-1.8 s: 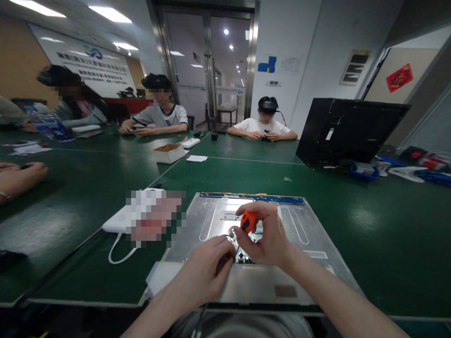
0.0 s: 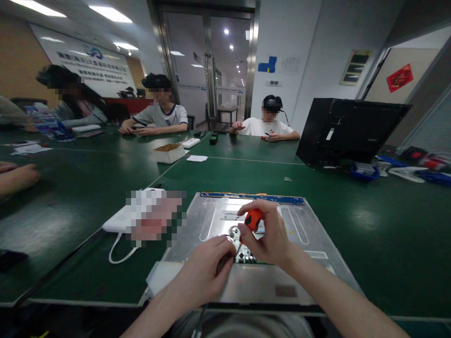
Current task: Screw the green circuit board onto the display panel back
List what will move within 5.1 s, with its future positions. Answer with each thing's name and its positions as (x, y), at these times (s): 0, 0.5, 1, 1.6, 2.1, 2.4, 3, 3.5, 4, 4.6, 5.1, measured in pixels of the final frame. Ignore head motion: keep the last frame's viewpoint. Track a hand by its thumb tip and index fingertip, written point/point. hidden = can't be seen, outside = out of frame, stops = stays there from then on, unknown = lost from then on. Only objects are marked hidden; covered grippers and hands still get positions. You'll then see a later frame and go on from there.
orange and black screwdriver: (250, 225) (241, 222) (249, 225) (243, 222) (242, 221) (247, 223) (241, 220) (243, 222) (244, 224) (237, 220) (241, 221)
right hand: (241, 225)/(243, 212) (246, 225)/(232, 204) (241, 225)/(247, 207) (238, 230)/(242, 209) (243, 227)/(238, 207) (237, 229)/(244, 209) (244, 223)/(237, 202) (234, 224)/(236, 209) (234, 232)/(241, 207) (240, 225)/(233, 203) (239, 225)/(236, 205)

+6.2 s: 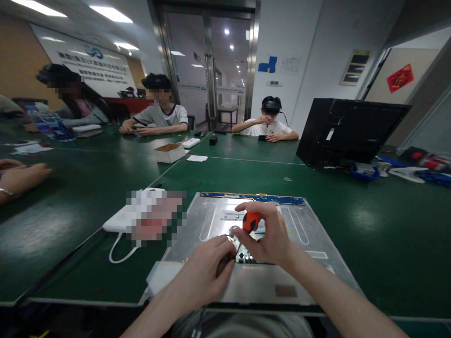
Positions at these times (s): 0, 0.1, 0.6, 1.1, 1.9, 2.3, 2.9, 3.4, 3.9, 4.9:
orange and black screwdriver: (249, 226) (250, 225) (241, 223) (249, 225) (245, 223) stops
right hand: (236, 231)/(243, 210) (241, 227)/(247, 209) (240, 226)/(234, 207) (239, 228)/(244, 207) (234, 228)/(242, 205) (241, 228)/(239, 206) (236, 228)/(242, 209) (240, 226)/(242, 208) (242, 227)/(235, 204) (239, 228)/(239, 201)

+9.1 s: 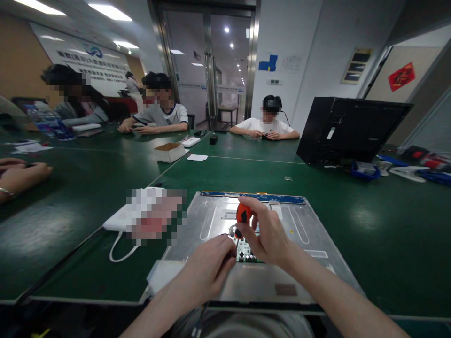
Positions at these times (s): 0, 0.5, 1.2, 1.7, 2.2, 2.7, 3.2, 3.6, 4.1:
right hand: (242, 223)/(236, 201) (242, 225)/(233, 203) (240, 227)/(242, 203) (241, 226)/(237, 201) (234, 233)/(238, 206) (239, 229)/(233, 204) (240, 231)/(234, 204) (240, 227)/(234, 204) (238, 231)/(236, 205)

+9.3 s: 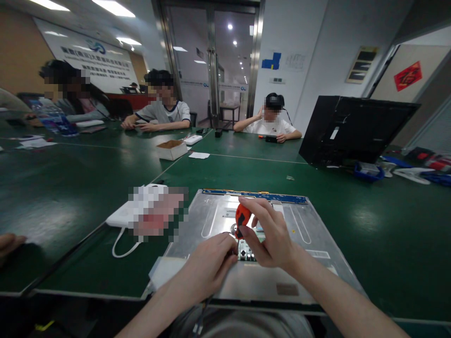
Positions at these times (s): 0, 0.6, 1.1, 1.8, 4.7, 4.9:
orange and black screwdriver: (242, 221) (243, 220) (242, 220) (246, 221) (300, 194) (299, 195)
left hand: (233, 256)/(237, 259) (233, 257)/(237, 259) (232, 257)/(238, 258) (232, 259)/(238, 259) (273, 223)/(275, 225) (269, 218)/(274, 220)
right hand: (246, 228)/(237, 201) (242, 226)/(238, 200) (238, 227)/(237, 200) (242, 226)/(242, 200) (292, 188)/(298, 195) (291, 189)/(298, 195)

